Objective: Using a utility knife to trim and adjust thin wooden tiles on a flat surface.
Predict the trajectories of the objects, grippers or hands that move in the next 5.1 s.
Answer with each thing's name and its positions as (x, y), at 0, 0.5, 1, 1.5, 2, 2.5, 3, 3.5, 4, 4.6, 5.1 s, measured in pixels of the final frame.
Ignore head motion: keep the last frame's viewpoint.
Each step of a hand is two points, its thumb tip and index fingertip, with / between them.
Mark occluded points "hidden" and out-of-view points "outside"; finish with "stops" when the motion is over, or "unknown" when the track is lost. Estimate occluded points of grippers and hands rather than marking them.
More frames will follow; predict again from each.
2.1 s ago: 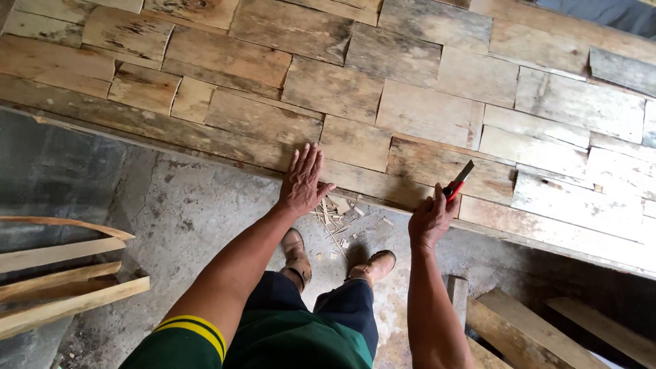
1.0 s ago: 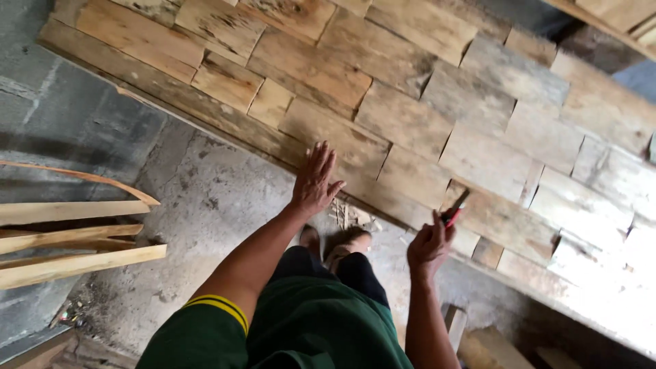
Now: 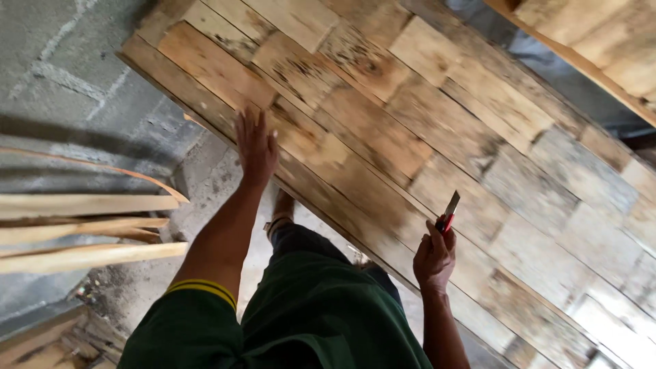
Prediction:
red utility knife: (447, 218) (358, 127) (335, 108) (315, 82) (294, 53) (287, 45) (290, 44) (277, 49) (270, 46) (286, 61) (290, 65)
left hand: (274, 131)/(260, 110) (250, 76)/(241, 44) (254, 81)/(240, 43) (255, 85)/(246, 54) (250, 74)/(244, 44) (249, 65)/(245, 37) (248, 68)/(243, 36) (244, 64)/(244, 43) (185, 34)/(159, 3) (187, 33)/outside (189, 32)/outside
right hand: (428, 239)/(428, 224) (342, 149)/(341, 133) (325, 128)/(323, 116) (307, 105)/(304, 95) (280, 75)/(284, 65) (276, 60)/(278, 54) (278, 64)/(281, 58) (262, 70)/(264, 61) (255, 64)/(258, 57) (263, 78)/(273, 63) (267, 82)/(276, 69)

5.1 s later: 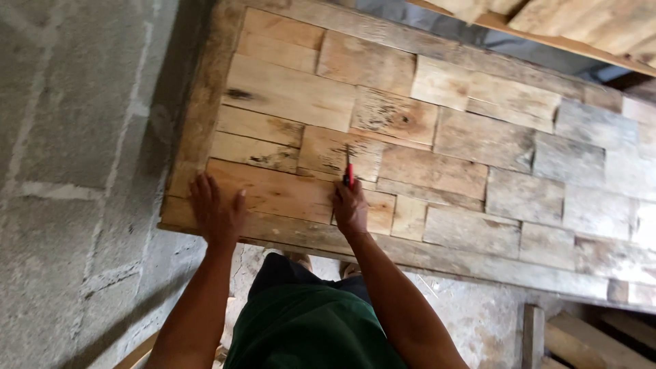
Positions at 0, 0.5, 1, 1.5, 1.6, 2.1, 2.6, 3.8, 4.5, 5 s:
red utility knife: (348, 172) (391, 210) (486, 241) (491, 245) (491, 247) (487, 242) (463, 204) (391, 70) (461, 89) (460, 91)
small pale wooden tile: (442, 83) (442, 83) (442, 83) (442, 83) (442, 83) (442, 83) (442, 83) (442, 83) (407, 92) (405, 93)
left hand: (245, 191)/(208, 174) (249, 191)/(215, 171) (335, 237)/(305, 215) (417, 258)/(407, 215) (416, 255)/(407, 214) (408, 246)/(403, 206) (404, 150)/(399, 123) (386, 85)/(387, 60) (387, 84)/(390, 58) (392, 88)/(393, 63)
right hand: (335, 196)/(338, 181) (378, 230)/(380, 214) (469, 258)/(471, 244) (477, 262)/(478, 249) (478, 261)/(480, 248) (473, 258)/(474, 243) (449, 225)/(450, 208) (391, 98)/(397, 64) (437, 101)/(441, 86) (445, 109)/(441, 92)

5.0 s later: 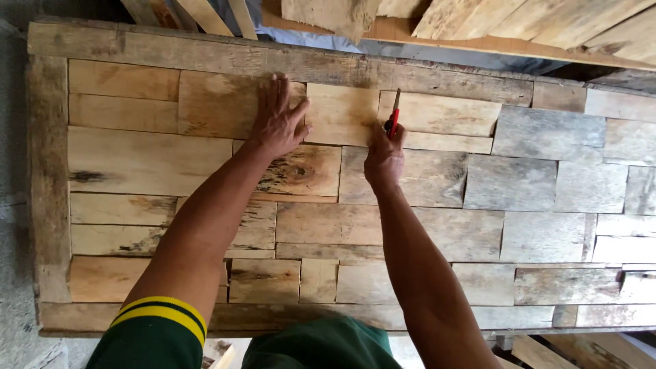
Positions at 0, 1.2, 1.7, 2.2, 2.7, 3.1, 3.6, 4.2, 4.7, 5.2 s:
red utility knife: (394, 118) (391, 108) (392, 106) (392, 107) (419, 130) (465, 200) (492, 193) (483, 161) (498, 151) (369, 193)
left hand: (311, 127)/(307, 96) (303, 93)/(304, 67) (300, 97)/(305, 70) (301, 103)/(300, 73) (296, 99)/(295, 69) (337, 188)/(343, 165) (357, 195)/(360, 174) (353, 192)/(357, 172) (354, 193)/(353, 174) (228, 200)/(225, 186)
right hand: (378, 143)/(372, 122) (376, 137)/(374, 120) (374, 131)/(374, 116) (375, 132)/(373, 119) (394, 154)/(400, 138) (436, 217)/(445, 204) (467, 207)/(474, 195) (461, 177)/(469, 163) (474, 170)/(474, 156) (353, 213)/(354, 199)

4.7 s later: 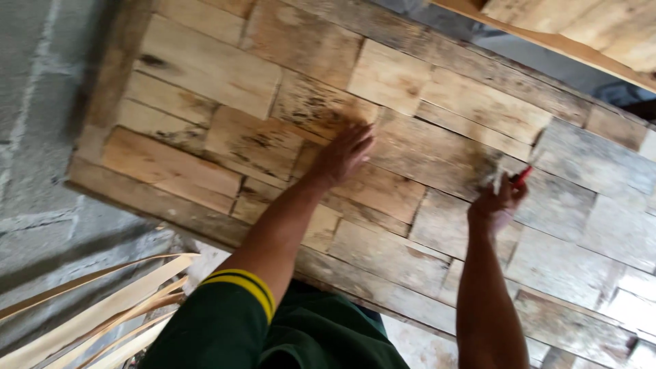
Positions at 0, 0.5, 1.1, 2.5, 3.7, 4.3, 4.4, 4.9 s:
red utility knife: (523, 175) (382, 162) (252, 129) (302, 142) (307, 157) (279, 166) (279, 166) (264, 162)
left hand: (367, 158)/(374, 139) (247, 113)/(250, 95) (224, 116)/(227, 101) (229, 120)/(237, 92) (233, 114)/(234, 88) (264, 99)/(269, 64) (266, 99)/(271, 65) (204, 52)/(181, 11)
right hand: (490, 186)/(497, 173) (359, 177)/(365, 163) (254, 150)/(253, 128) (300, 157)/(307, 137) (298, 174)/(311, 153) (272, 182)/(283, 164) (272, 183)/(283, 164) (258, 181)/(267, 160)

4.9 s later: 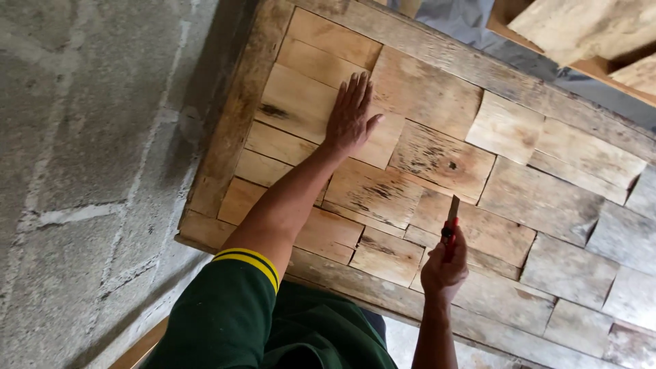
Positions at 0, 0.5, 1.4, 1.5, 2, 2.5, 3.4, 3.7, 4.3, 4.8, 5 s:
red utility knife: (450, 227) (431, 222) (435, 219) (441, 222) (451, 232) (461, 252) (503, 299) (550, 329) (594, 367) outside outside
left hand: (383, 117)/(370, 80) (370, 122)/(365, 89) (372, 122)/(377, 87) (375, 118)/(380, 81) (387, 183)/(384, 145) (394, 183)/(393, 147) (453, 258)/(470, 230) (504, 301)/(519, 272) (503, 300)/(520, 273) (512, 302)/(528, 275) (513, 303)/(530, 275)
right hand: (444, 245)/(456, 226) (427, 240)/(437, 220) (430, 239)/(441, 219) (435, 243)/(448, 223) (443, 253)/(459, 233) (452, 269)/(469, 253) (490, 314)/(512, 301) (534, 342)/(558, 329) outside/(604, 368) outside outside

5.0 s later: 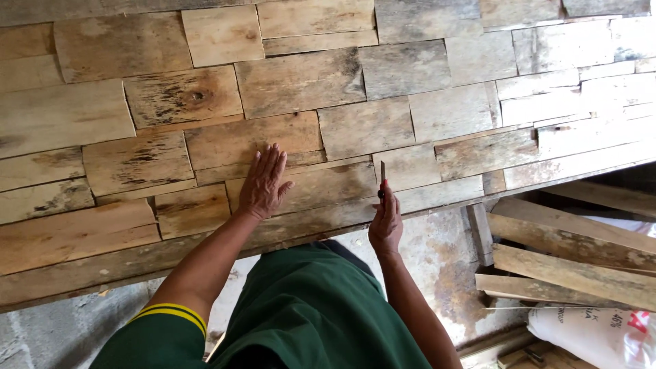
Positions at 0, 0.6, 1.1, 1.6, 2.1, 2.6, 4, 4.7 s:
red utility knife: (383, 186) (426, 179) (510, 166) (542, 142) (551, 129) (551, 124) (544, 120) (552, 125)
left hand: (294, 182)/(283, 150) (322, 200)/(305, 176) (409, 197)/(393, 173) (480, 156)/(476, 128) (493, 107)/(491, 83) (496, 104)/(488, 80) (500, 56)/(499, 52) (503, 58)/(499, 46)
right hand: (382, 206)/(386, 183) (427, 197)/(433, 176) (505, 178)/(516, 163) (541, 154)/(546, 139) (553, 140)/(552, 127) (556, 135)/(553, 122) (549, 133)/(546, 122) (556, 138)/(554, 126)

